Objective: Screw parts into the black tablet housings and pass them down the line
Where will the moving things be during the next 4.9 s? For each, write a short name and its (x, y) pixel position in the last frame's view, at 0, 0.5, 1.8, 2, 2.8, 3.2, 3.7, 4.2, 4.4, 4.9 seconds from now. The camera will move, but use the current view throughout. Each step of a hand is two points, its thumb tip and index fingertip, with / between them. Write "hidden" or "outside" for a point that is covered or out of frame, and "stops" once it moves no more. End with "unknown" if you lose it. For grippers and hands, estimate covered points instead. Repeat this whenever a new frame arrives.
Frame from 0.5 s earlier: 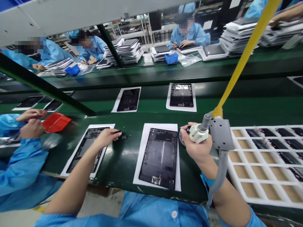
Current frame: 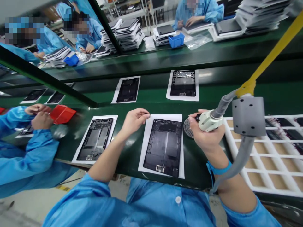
pale green electric screwdriver: (209, 120) (209, 116) (217, 101) (215, 101) (207, 106) (197, 108) (204, 107) stops
left hand: (150, 115)/(149, 115) (178, 120)/(179, 121) (183, 121)/(180, 123) stops
right hand: (187, 120)/(196, 116) (193, 115)/(197, 111) (197, 100)/(207, 94) (196, 100)/(206, 95) (188, 104)/(198, 98) (180, 107)/(190, 101) (183, 105)/(196, 99) (186, 106)/(198, 100) stops

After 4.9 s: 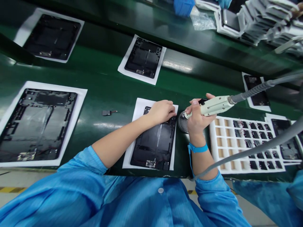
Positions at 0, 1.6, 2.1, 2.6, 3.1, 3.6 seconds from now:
pale green electric screwdriver: (212, 106) (196, 105) (205, 106) (205, 106) (206, 105) (201, 105)
right hand: (194, 99)/(205, 96) (179, 100)/(189, 92) (187, 99)/(196, 95) (187, 99)/(196, 96) (188, 99)/(197, 96) (183, 99)/(192, 96)

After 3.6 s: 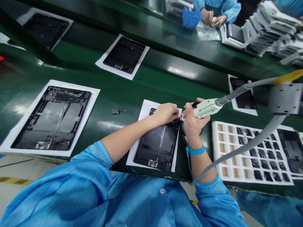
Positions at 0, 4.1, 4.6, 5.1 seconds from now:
pale green electric screwdriver: (205, 109) (211, 119) (212, 122) (214, 122)
black tablet housing on white sheet: (124, 55) (116, 46) (158, 127) (156, 132)
left hand: (178, 116)/(175, 117) (96, 59)/(96, 45) (142, 146)/(141, 134) (113, 114)/(111, 111)
right hand: (188, 103)/(196, 100) (202, 116)/(204, 113) (198, 118)/(204, 113) (197, 117)/(205, 113)

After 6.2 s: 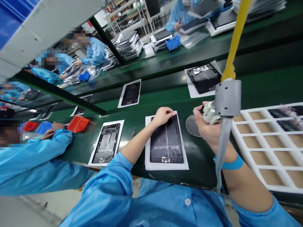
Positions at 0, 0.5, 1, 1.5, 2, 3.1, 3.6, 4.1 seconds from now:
pale green electric screwdriver: (211, 113) (215, 110) (207, 95) (205, 97) (205, 98) (184, 96) (182, 97) (218, 97)
right hand: (193, 113)/(199, 108) (193, 112)/(201, 108) (188, 96)/(199, 89) (187, 98)/(197, 93) (186, 99)/(196, 95) (169, 98)/(178, 92) (169, 100)/(176, 94) (194, 96)/(207, 89)

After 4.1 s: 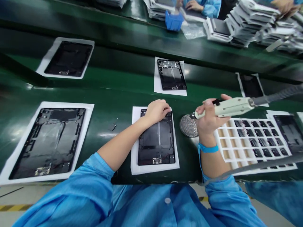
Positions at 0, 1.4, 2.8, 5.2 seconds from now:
pale green electric screwdriver: (230, 108) (196, 94) (215, 114) (215, 119)
black tablet housing on white sheet: (171, 74) (171, 74) (171, 74) (133, 72)
left hand: (168, 110)/(168, 112) (168, 110)/(169, 111) (148, 120)/(147, 120) (126, 71)/(125, 70)
right hand: (206, 100)/(218, 96) (177, 91)/(188, 85) (196, 109)/(204, 105) (208, 116)/(210, 111)

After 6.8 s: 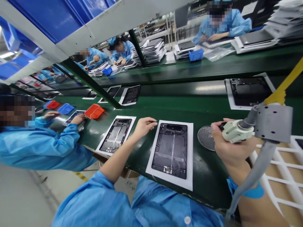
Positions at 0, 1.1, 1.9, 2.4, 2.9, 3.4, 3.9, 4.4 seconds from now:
pale green electric screwdriver: (235, 131) (240, 111) (235, 111) (233, 112) (233, 111) (234, 110) (201, 108) (197, 109)
left hand: (158, 124)/(155, 123) (189, 125)/(189, 126) stops
right hand: (211, 127)/(218, 126) (214, 110)/(227, 105) (215, 109)/(228, 105) (211, 107)/(225, 106) (211, 109)/(224, 106) (211, 107)/(225, 103) (185, 108)/(195, 105) (182, 109)/(191, 105)

